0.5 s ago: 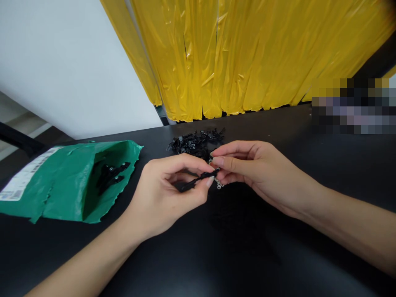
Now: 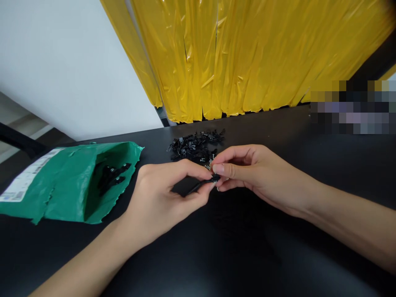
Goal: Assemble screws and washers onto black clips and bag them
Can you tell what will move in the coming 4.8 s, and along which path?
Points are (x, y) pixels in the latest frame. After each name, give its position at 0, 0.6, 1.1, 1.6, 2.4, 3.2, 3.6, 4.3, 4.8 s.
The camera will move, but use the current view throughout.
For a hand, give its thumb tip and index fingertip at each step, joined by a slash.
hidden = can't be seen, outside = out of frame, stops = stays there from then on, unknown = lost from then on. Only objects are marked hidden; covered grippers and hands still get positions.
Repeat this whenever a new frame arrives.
left hand: (209, 182)/(210, 182) (209, 187)/(219, 189) (212, 187)/(214, 189) (212, 185)/(210, 181) (213, 187)/(213, 185) (211, 182)/(204, 179) (214, 185)/(204, 179) (209, 188)/(207, 188) (210, 189)/(213, 192)
right hand: (211, 173)/(211, 170) (210, 174)/(211, 175) (210, 174)/(211, 174) (212, 177)/(219, 180) (213, 176)/(222, 181) (217, 166)/(211, 171) (217, 177)/(211, 172) (216, 176)/(211, 170) (217, 184)/(215, 177)

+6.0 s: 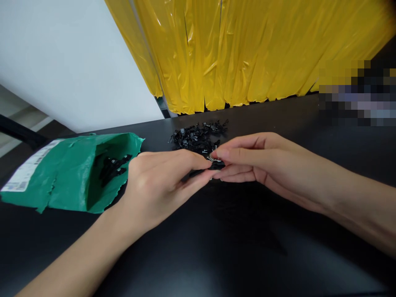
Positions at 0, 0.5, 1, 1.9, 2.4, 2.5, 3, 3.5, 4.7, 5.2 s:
black clip with cord loop: (216, 165) (211, 154) (214, 154) (220, 157) (219, 163) (219, 164) (223, 165) (222, 167) (222, 171) (215, 161)
left hand: (215, 171)/(210, 170) (212, 160)/(204, 162) (218, 168)/(213, 167) (223, 150)/(222, 168) (219, 154)/(218, 167) (225, 166)/(218, 164) (217, 155)/(221, 163) (225, 165)/(219, 171) (225, 169)/(220, 174) (223, 171)/(217, 164)
right hand: (214, 154)/(211, 159) (221, 156)/(210, 150) (216, 158)/(207, 151) (225, 157)/(212, 149) (223, 161)/(218, 156) (223, 164)/(219, 157) (224, 162)/(224, 157) (225, 163)/(225, 156) (224, 167)/(221, 162) (225, 154)/(216, 152)

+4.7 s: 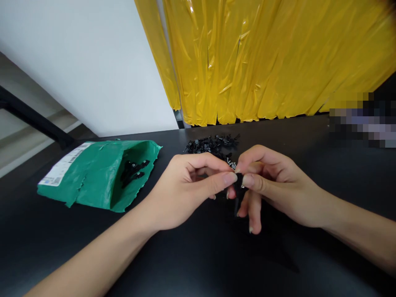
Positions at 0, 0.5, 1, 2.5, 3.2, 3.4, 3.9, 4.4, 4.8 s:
black clip with cord loop: (239, 182) (233, 172) (142, 144) hidden hidden hidden hidden hidden hidden
small silver screw: hidden (233, 170) (143, 141) hidden hidden hidden hidden hidden hidden
black plastic clip: hidden hidden hidden (217, 161) (228, 165) (230, 173) (219, 164) (213, 152) (208, 149)
left hand: (242, 181)/(237, 185) (239, 183)/(233, 175) (142, 147)/(141, 143) (213, 167)/(216, 163) (224, 173)/(223, 170) (234, 184)/(225, 173) (227, 171)/(216, 161) (218, 161)/(215, 147) (210, 158)/(209, 143)
right hand: (241, 179)/(238, 174) (243, 167)/(235, 165) (241, 161)/(238, 162) (246, 173)/(244, 171) (237, 177)/(234, 175) (238, 177)/(237, 177) (237, 176)/(242, 170) (227, 195)/(227, 194) (227, 187)/(226, 196)

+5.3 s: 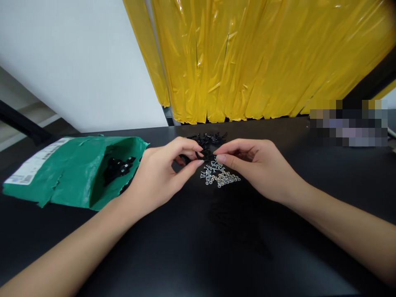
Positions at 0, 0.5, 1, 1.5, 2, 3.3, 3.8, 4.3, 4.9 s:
black plastic clip: (203, 157) (208, 163) (208, 163) (206, 160) (208, 156) (209, 167) (205, 165) (211, 176) (189, 139)
black cord loop: (213, 157) (213, 157) (213, 159) (215, 160) (218, 156) (197, 162) (185, 163) hidden hidden
left hand: (200, 163)/(201, 152) (204, 166)/(210, 164) (206, 168)/(207, 163) (206, 166)/(205, 156) (202, 163)/(203, 155) (213, 176)/(209, 161) (211, 174)/(196, 165) (220, 185)/(201, 173) (199, 140)/(206, 141)
right hand: (214, 157)/(214, 157) (210, 165)/(214, 165) (210, 167)/(209, 164) (214, 166)/(212, 173) (220, 160)/(224, 173) (222, 173)/(210, 173) (220, 172)/(214, 173) (214, 189)/(217, 193) (214, 161)/(207, 155)

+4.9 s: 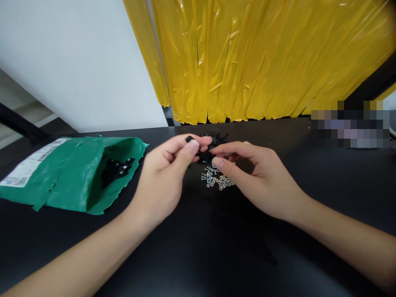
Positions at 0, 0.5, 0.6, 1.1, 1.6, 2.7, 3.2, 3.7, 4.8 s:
black plastic clip: (191, 141) hidden hidden hidden hidden (214, 168) (213, 166) (214, 171) (216, 183)
small silver washer: hidden hidden hidden hidden (227, 178) (220, 160) (219, 162) (216, 168) (214, 179)
left hand: (201, 142)/(208, 143) (207, 153)/(199, 137) (208, 155)/(201, 144) (210, 162)/(208, 150) (212, 164)/(210, 154) (222, 175)/(216, 155) (220, 173)/(213, 157) (220, 176)/(214, 159) (217, 189)/(226, 166)
right hand: (216, 163)/(209, 157) (227, 182)/(227, 184) (228, 182)/(228, 184) (225, 183)/(228, 181) (227, 177)/(228, 179) (220, 161)/(218, 160) (220, 166)/(218, 162) (218, 172)/(216, 172) (220, 187)/(213, 185)

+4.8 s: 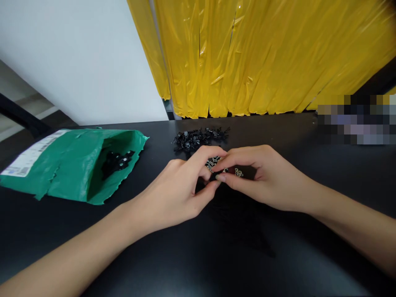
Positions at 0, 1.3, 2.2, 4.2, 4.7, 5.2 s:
black plastic clip: (215, 176) (215, 157) (204, 148) hidden hidden hidden
small silver washer: (213, 172) (215, 154) hidden hidden hidden hidden
left hand: (216, 182)/(226, 159) (218, 164)/(217, 156) (208, 150)/(207, 143) unknown
right hand: (219, 180)/(212, 177) (221, 166)/(213, 158) (216, 165)/(208, 163) (220, 162)/(220, 164) (219, 160)/(223, 163) (223, 158)/(223, 161)

